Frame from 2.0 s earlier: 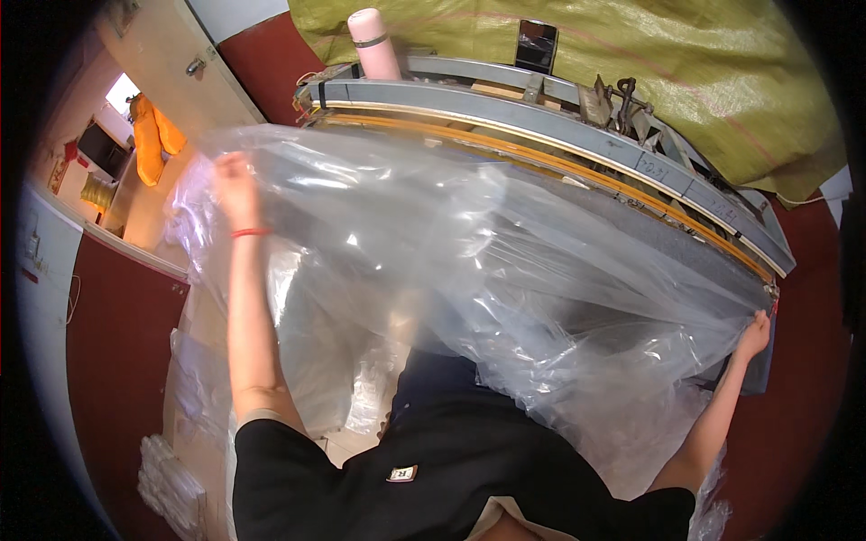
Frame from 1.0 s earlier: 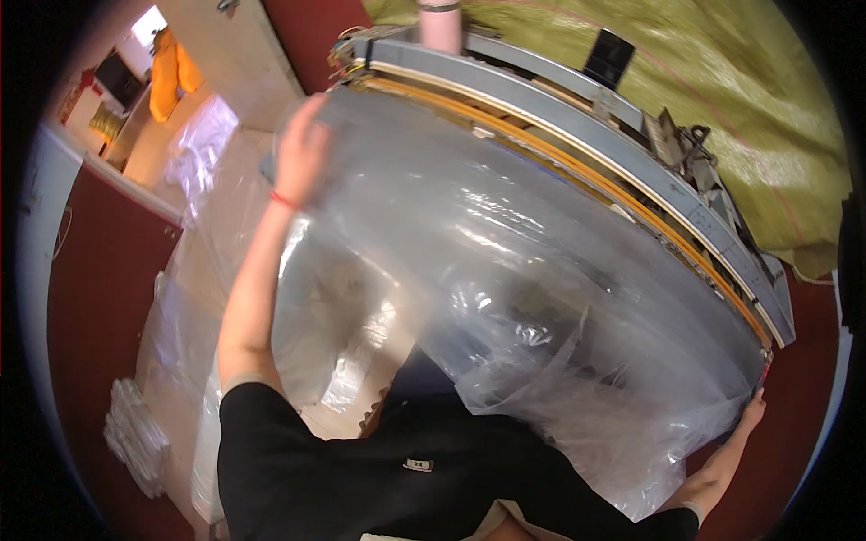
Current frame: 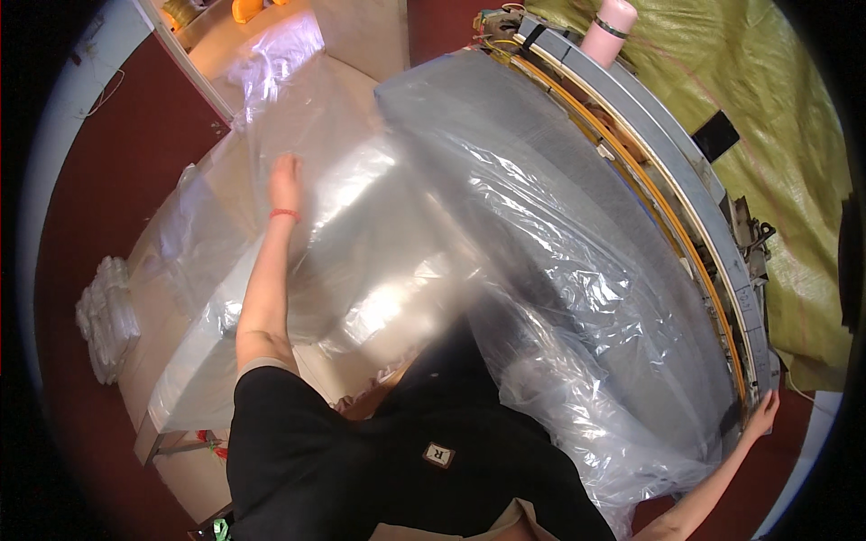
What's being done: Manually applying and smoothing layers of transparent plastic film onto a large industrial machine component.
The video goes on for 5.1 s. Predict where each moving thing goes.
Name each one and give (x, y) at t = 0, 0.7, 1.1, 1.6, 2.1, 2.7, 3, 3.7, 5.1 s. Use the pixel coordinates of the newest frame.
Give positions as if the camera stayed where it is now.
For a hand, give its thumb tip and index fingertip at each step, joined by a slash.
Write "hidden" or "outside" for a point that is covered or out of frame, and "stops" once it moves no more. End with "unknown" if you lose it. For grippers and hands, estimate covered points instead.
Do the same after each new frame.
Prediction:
transparent plastic film sheet: (487, 264) (475, 261) (474, 264) (459, 273) (444, 305) (462, 280) (508, 266) (540, 315) (642, 428)
left hand: (295, 163)/(299, 160) (305, 190)/(309, 179) (316, 204)/(317, 203) (300, 169)/(301, 169) (408, 245)/(394, 219) (231, 68)/(246, 70) (215, 171)/(222, 146) (250, 299)/(253, 277) (608, 329)/(607, 327)
right hand: (770, 394)/(774, 391) (750, 302)/(755, 292) (735, 300)/(739, 291) (624, 248)/(623, 231) (518, 355)/(516, 351) (600, 294)/(592, 257) (786, 159)/(788, 140) (684, 352)/(683, 348) (711, 456)/(709, 460)

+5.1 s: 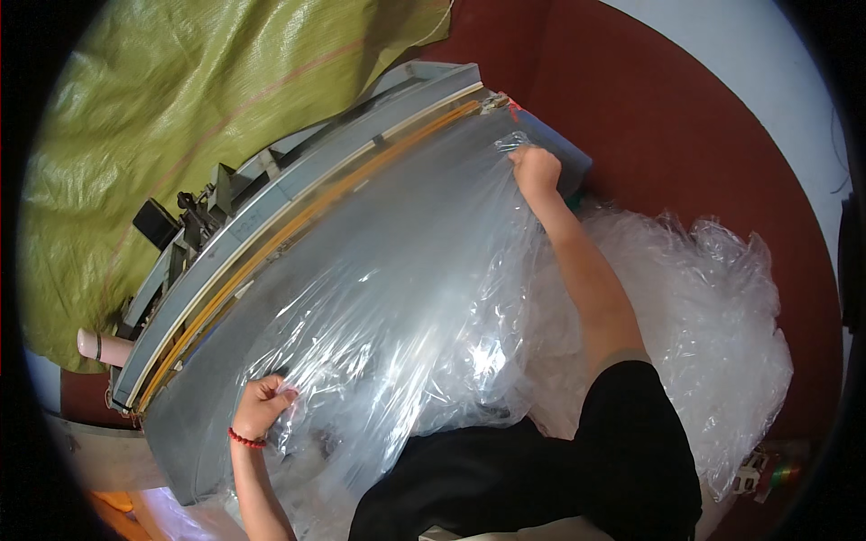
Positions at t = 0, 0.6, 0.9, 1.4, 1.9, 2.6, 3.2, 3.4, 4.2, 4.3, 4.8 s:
transparent plastic film sheet: (419, 325) (389, 362) (356, 387) (361, 393) (375, 396) (345, 341) (336, 313) (332, 316) (273, 402) (272, 410) (309, 387)
left hand: (293, 397)/(291, 399) (237, 452)/(240, 451) (213, 452)/(218, 445) (229, 431)/(223, 432) (236, 432)/(230, 428) (157, 391)/(160, 396) (155, 380)/(160, 389) (151, 384)/(154, 384) (150, 442)/(147, 442) (153, 441)/(147, 438) (193, 417)/(174, 404)
right hand: (513, 157)/(519, 157) (522, 139)/(532, 135) (525, 129)/(534, 130) (570, 119)/(567, 119) (595, 115)/(593, 114) (491, 116)/(495, 114) (472, 105)/(480, 107) (482, 103)/(487, 105) (255, 302)/(258, 289) (271, 303)/(277, 297) (463, 187)/(471, 184)

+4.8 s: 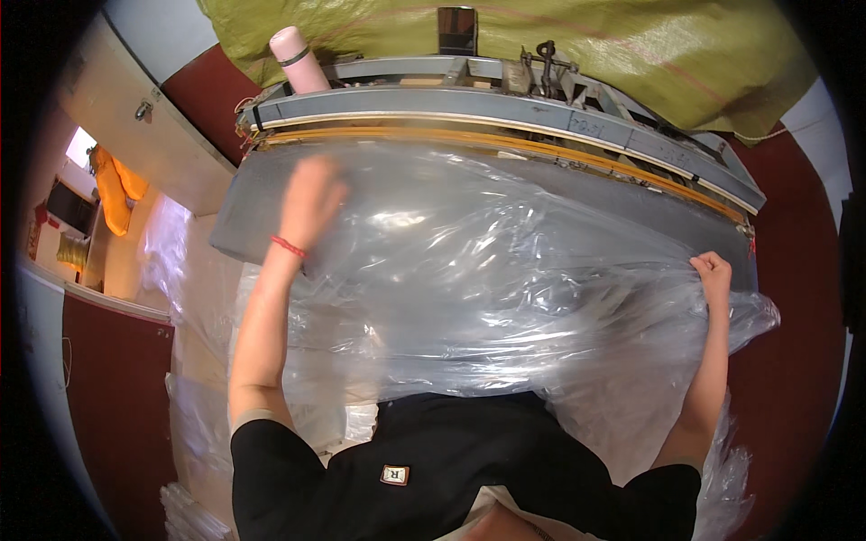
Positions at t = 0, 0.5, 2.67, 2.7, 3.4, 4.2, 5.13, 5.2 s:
transparent plastic film sheet: (487, 277) (506, 303) (540, 271) (537, 269) (526, 254) (550, 300) (485, 279) (484, 276)
left hand: (339, 193)/(336, 166) (343, 233)/(359, 241) (351, 129)/(353, 139) (348, 127)/(348, 137) (306, 135)/(314, 139) (453, 383)/(462, 370) (447, 165)/(452, 144) (458, 170)/(457, 145)
right hand: (695, 262)/(700, 265) (736, 285)/(739, 291) (728, 240)/(726, 246) (725, 232)/(722, 237) (712, 207)/(714, 209) (720, 344)/(715, 340) (519, 177)/(527, 159) (510, 182)/(524, 166)

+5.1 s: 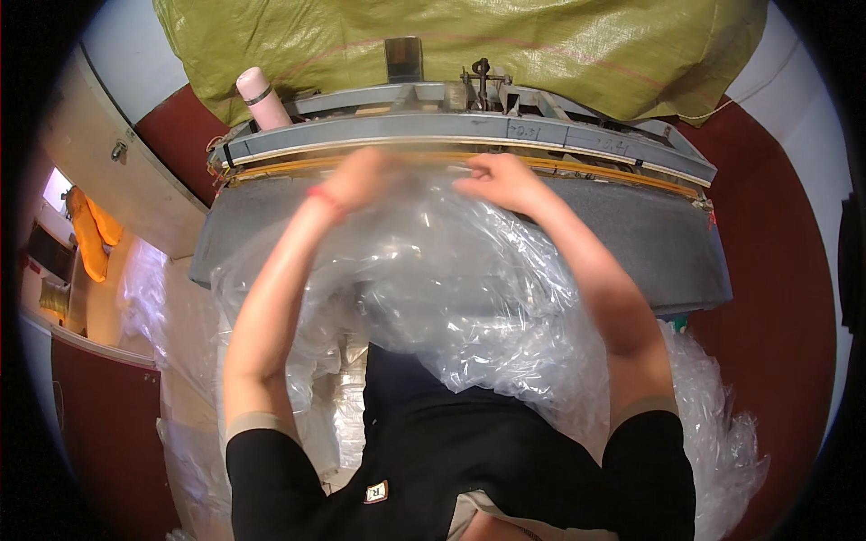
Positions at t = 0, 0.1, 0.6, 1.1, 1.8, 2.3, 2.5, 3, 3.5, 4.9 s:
transparent plastic film sheet: (447, 284) (447, 283) (446, 276) (432, 299) (478, 355) (423, 281) (453, 285) (548, 296) (551, 305) (545, 333)
left hand: (401, 183)/(404, 165) (413, 188)/(411, 166) (395, 169)/(393, 167) (386, 187)/(381, 183) (277, 398)/(277, 395) (234, 208)/(224, 200) (249, 214)/(234, 204) (358, 165)/(357, 174) (631, 388)/(630, 372) (568, 316)/(582, 308)
right hand: (468, 188)/(475, 171) (462, 194)/(475, 179) (451, 149)/(447, 153) (399, 192)/(388, 183) (755, 291)/(756, 289) (727, 250)/(729, 253) (724, 258)/(727, 263) (710, 243)/(710, 246) (712, 243)/(708, 250) (716, 246)/(712, 253)

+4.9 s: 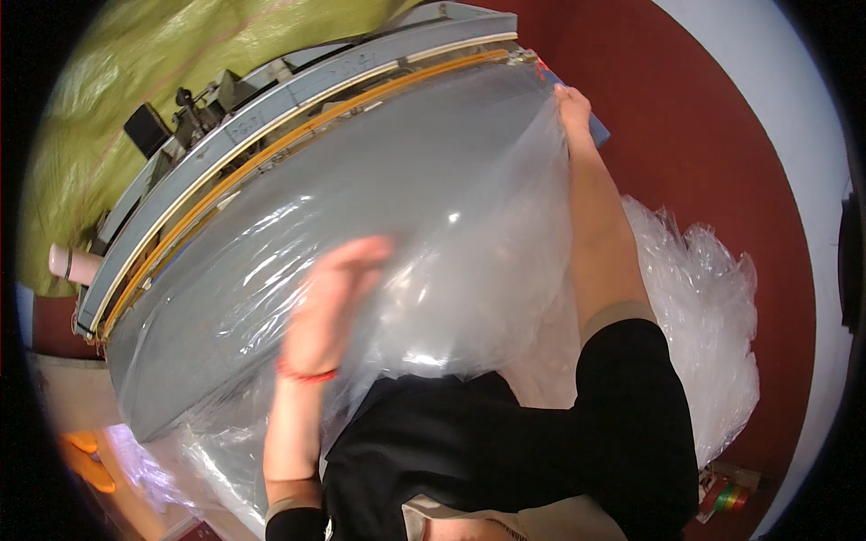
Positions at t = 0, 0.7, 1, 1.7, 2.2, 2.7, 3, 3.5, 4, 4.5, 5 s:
transparent plastic film sheet: (419, 277) (320, 375) (292, 380) (298, 339) (300, 328) (294, 325) (307, 297) (323, 257) (302, 275) (258, 321) (237, 392)
left hand: (353, 311)/(377, 280) (192, 500)/(182, 469) (133, 505)/(123, 487) (186, 395)/(164, 377) (173, 336)/(156, 319) (153, 320)/(146, 320) (121, 325)/(125, 326) (113, 314)/(118, 319) (109, 325)/(113, 321) (116, 363)/(114, 360) (137, 431)/(128, 422)
right hand: (548, 86)/(548, 95) (555, 87)/(556, 86) (560, 84)/(561, 87) (557, 84)/(563, 87) (562, 85)/(565, 89) (592, 95)/(584, 101) (579, 68)/(576, 69) (487, 52)/(491, 57) (505, 48)/(503, 54) (553, 48)/(564, 44) (153, 350)/(152, 337)

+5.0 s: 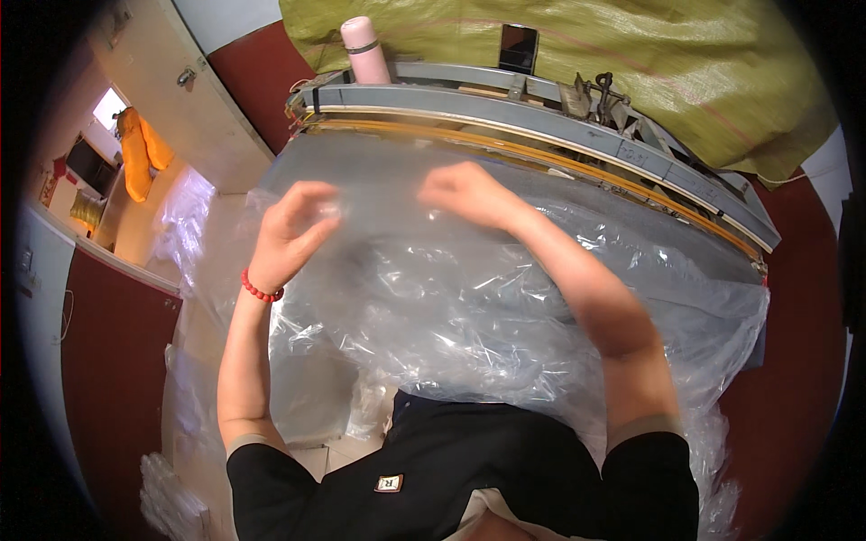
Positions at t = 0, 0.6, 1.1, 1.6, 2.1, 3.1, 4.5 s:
transparent plastic film sheet: (480, 304) (523, 348) (538, 300) (617, 313) (597, 312) (549, 328) (527, 304)
left hand: (329, 222)/(331, 206) (231, 246)/(239, 239) (309, 179)/(293, 162) (415, 146)/(413, 145) (648, 467)/(660, 475) (471, 368)/(478, 343) (443, 203)/(437, 170)
right hand: (432, 198)/(437, 189) (777, 354)/(774, 360) (762, 337)/(763, 344) (763, 332)/(762, 336) (761, 335)/(760, 338) (762, 327)/(764, 337) (764, 328)/(763, 338)

